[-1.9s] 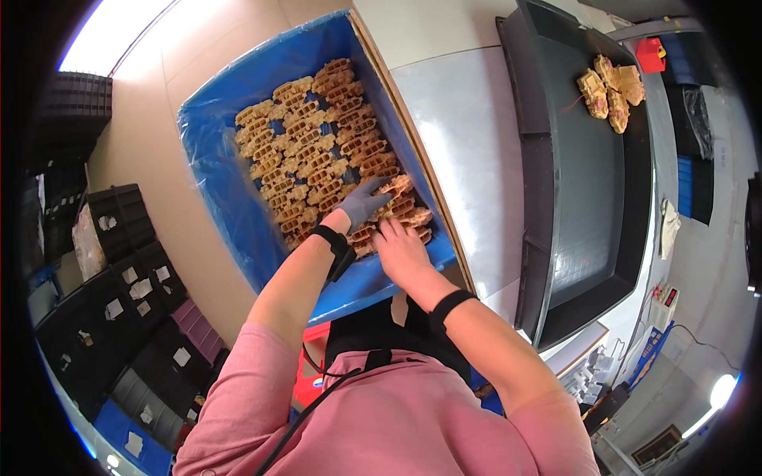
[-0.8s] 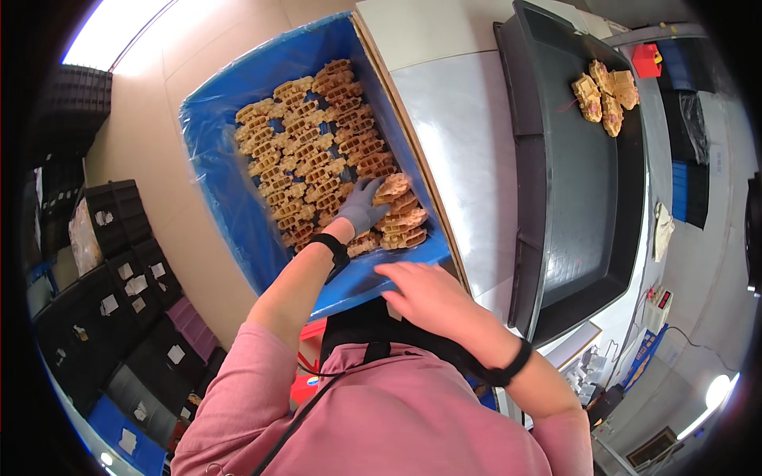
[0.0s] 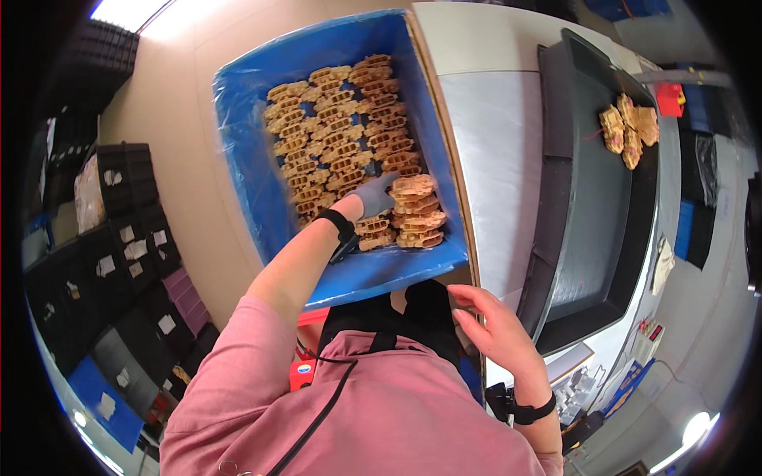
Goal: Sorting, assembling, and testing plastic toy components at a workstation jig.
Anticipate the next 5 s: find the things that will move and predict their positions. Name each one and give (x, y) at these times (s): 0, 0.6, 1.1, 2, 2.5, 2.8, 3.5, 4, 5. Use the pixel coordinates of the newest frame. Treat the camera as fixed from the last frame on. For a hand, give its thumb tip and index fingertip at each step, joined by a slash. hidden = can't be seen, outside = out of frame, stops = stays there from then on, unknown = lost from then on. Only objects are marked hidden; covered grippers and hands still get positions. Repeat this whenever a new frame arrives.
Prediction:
tan plastic toy part with red wire: (612, 129) (612, 129) (612, 129) (612, 129) (612, 168) (603, 220) (572, 191) (564, 221) (536, 221)
tan plastic toy part: (632, 148) (632, 148) (632, 148) (632, 148) (632, 148) (628, 153) (606, 231) (576, 219) (554, 198)
tan plastic toy part: (646, 125) (646, 125) (646, 125) (646, 125) (646, 125) (646, 125) (646, 125) (612, 158) (559, 199)
left hand: (391, 200)/(393, 173) (349, 219)/(351, 196) (339, 227)/(338, 203) (393, 158)/(397, 120) (601, 202)/(581, 170) (601, 209)/(587, 195) (572, 164)/(578, 174) (570, 198)/(568, 204) (538, 203)/(552, 182)
right hand: (458, 315)/(455, 289) (497, 304)/(488, 281) (491, 295)/(480, 274) (613, 188)/(625, 168) (604, 185)/(609, 154) (631, 154)/(633, 160) (617, 243)/(627, 207) (616, 173)/(633, 152) (607, 241)/(592, 199)

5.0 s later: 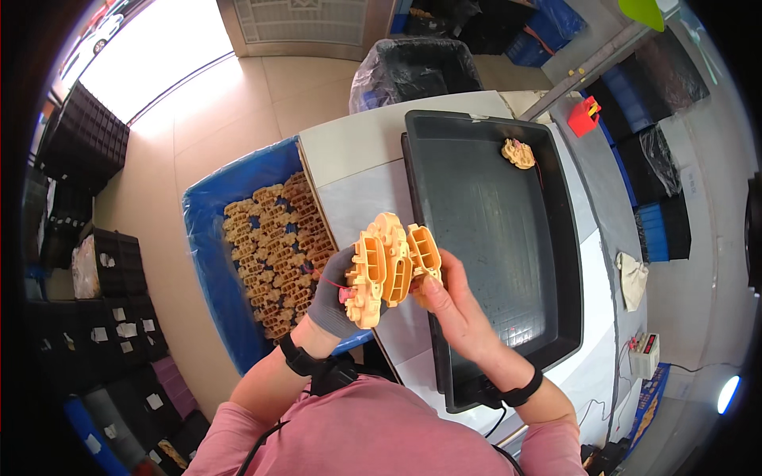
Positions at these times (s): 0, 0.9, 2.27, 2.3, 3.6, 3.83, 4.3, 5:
tan plastic toy part with red wire: (366, 280) (375, 264) (240, 289) (239, 289) (318, 242) (319, 242) (326, 240) (317, 236)
tan plastic toy part: (392, 259) (401, 250) (247, 268) (247, 268) (323, 251) (323, 250) (331, 250) (319, 244)
tan plastic toy part: (423, 259) (420, 268) (266, 276) (265, 277) (326, 264) (327, 264) (329, 261) (316, 257)
tan plastic toy part: (517, 154) (517, 154) (284, 257) (282, 258) (336, 273) (337, 272) (340, 270) (332, 263)
left hand: (365, 266)/(386, 247) (373, 243)/(401, 236) (246, 296)/(233, 260) (242, 295)/(233, 260) (304, 224)/(305, 233) (304, 225)/(306, 235) (309, 222)/(309, 228) (322, 228)/(317, 229)
right hand: (433, 280)/(431, 249) (425, 292)/(431, 266) (280, 256)/(295, 249) (277, 256)/(291, 250) (333, 269)/(338, 277) (334, 271)/(339, 277) (336, 275)/(346, 272) (318, 270)/(312, 261)

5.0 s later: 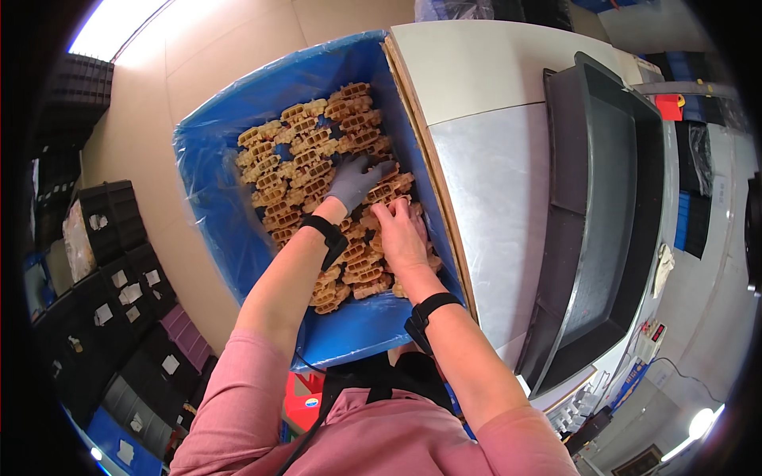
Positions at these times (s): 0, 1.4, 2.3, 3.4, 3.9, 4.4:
tan plastic toy part: (383, 206) hidden (392, 219) (392, 219) hidden hidden
tan plastic toy part: (405, 214) hidden (397, 236) (397, 236) hidden hidden
dark gray plastic tray: (605, 224) (605, 224) (605, 224) (518, 261) (396, 238) (287, 247)
left hand: (390, 165)/(376, 162) (387, 169)/(383, 157) (344, 201)/(339, 179) (261, 427)/(254, 408) (167, 400)/(157, 385) (147, 371)/(138, 352)
right hand: (385, 223)/(377, 211) (374, 250)/(371, 231) (553, 363)/(561, 343) (474, 385)/(471, 381) (386, 383)/(386, 380) (332, 378)/(335, 362)

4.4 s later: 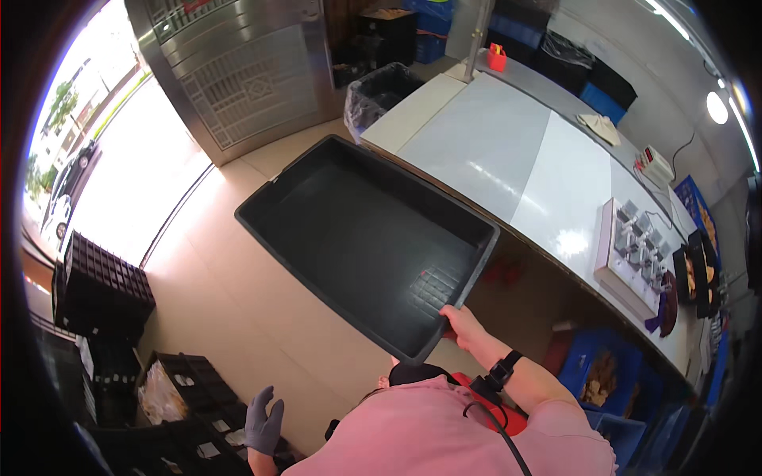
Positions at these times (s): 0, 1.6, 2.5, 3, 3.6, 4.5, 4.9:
dark gray plastic tray: (367, 244) (365, 207) (365, 207) hidden hidden hidden hidden
empty black bin with plastic liner: (383, 98) (383, 98) (383, 98) (384, 82) (396, 60) hidden hidden
left hand: (279, 405)/(268, 390) (199, 323)/(204, 326) (232, 158)/(234, 159) (288, 91)/(289, 94) (350, 58)/(351, 61) (383, 28)/(380, 30) (381, 22)/(374, 20)
right hand: (440, 309)/(436, 305) (273, 155)/(270, 153) (305, 242)/(311, 244) (366, 113)/(368, 116) (404, 76)/(403, 79) (449, 79)/(449, 81) (431, 30)/(430, 30)

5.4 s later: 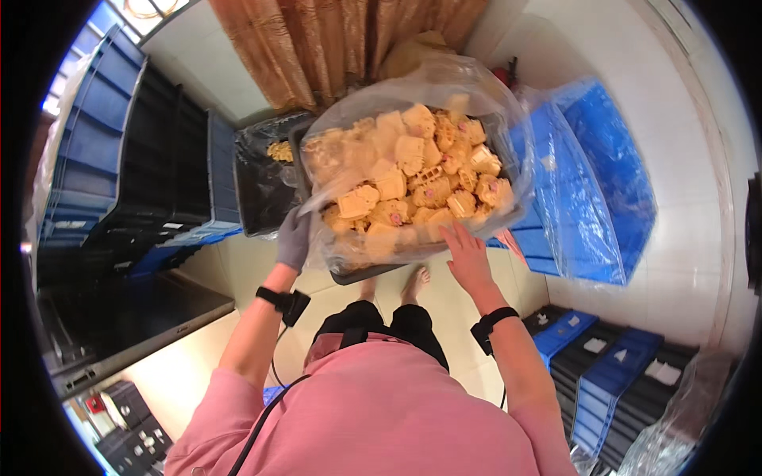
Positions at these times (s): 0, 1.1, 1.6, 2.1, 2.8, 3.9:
clear plastic liner bag: (411, 161) (408, 182) (406, 181) (398, 169) (396, 158) (400, 164)
left hand: (312, 219)/(307, 210) (335, 304)/(313, 257) (308, 269)/(289, 246) (269, 213)/(274, 230) (268, 172)/(275, 174) (298, 170)/(275, 166)
right hand: (453, 258)/(446, 230) (501, 255)/(506, 240) (531, 203)/(526, 209) (511, 179)/(511, 182) (460, 98)/(464, 83) (475, 98)/(467, 105)

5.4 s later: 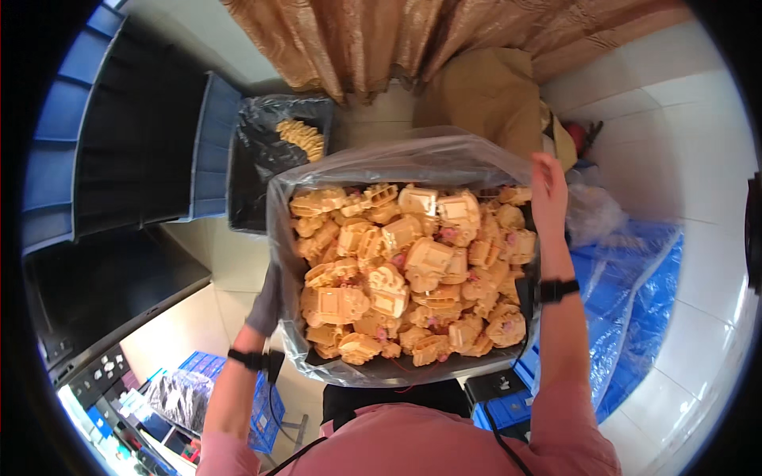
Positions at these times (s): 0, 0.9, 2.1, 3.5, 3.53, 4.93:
black crate full of tan toy parts: (407, 271) (414, 273) (421, 259) (288, 455) (284, 463) outside
clear plastic liner bag: (405, 250) (413, 262) (407, 252) (275, 475) outside outside
left hand: (272, 266)/(292, 262) (305, 319)/(293, 303) (320, 314)/(303, 293) outside outside outside
right hand: (536, 168)/(532, 157) (558, 188)/(555, 180) (555, 203)/(567, 206) (183, 330)/(182, 287) (162, 356)/(159, 314) (110, 443)/(110, 437)

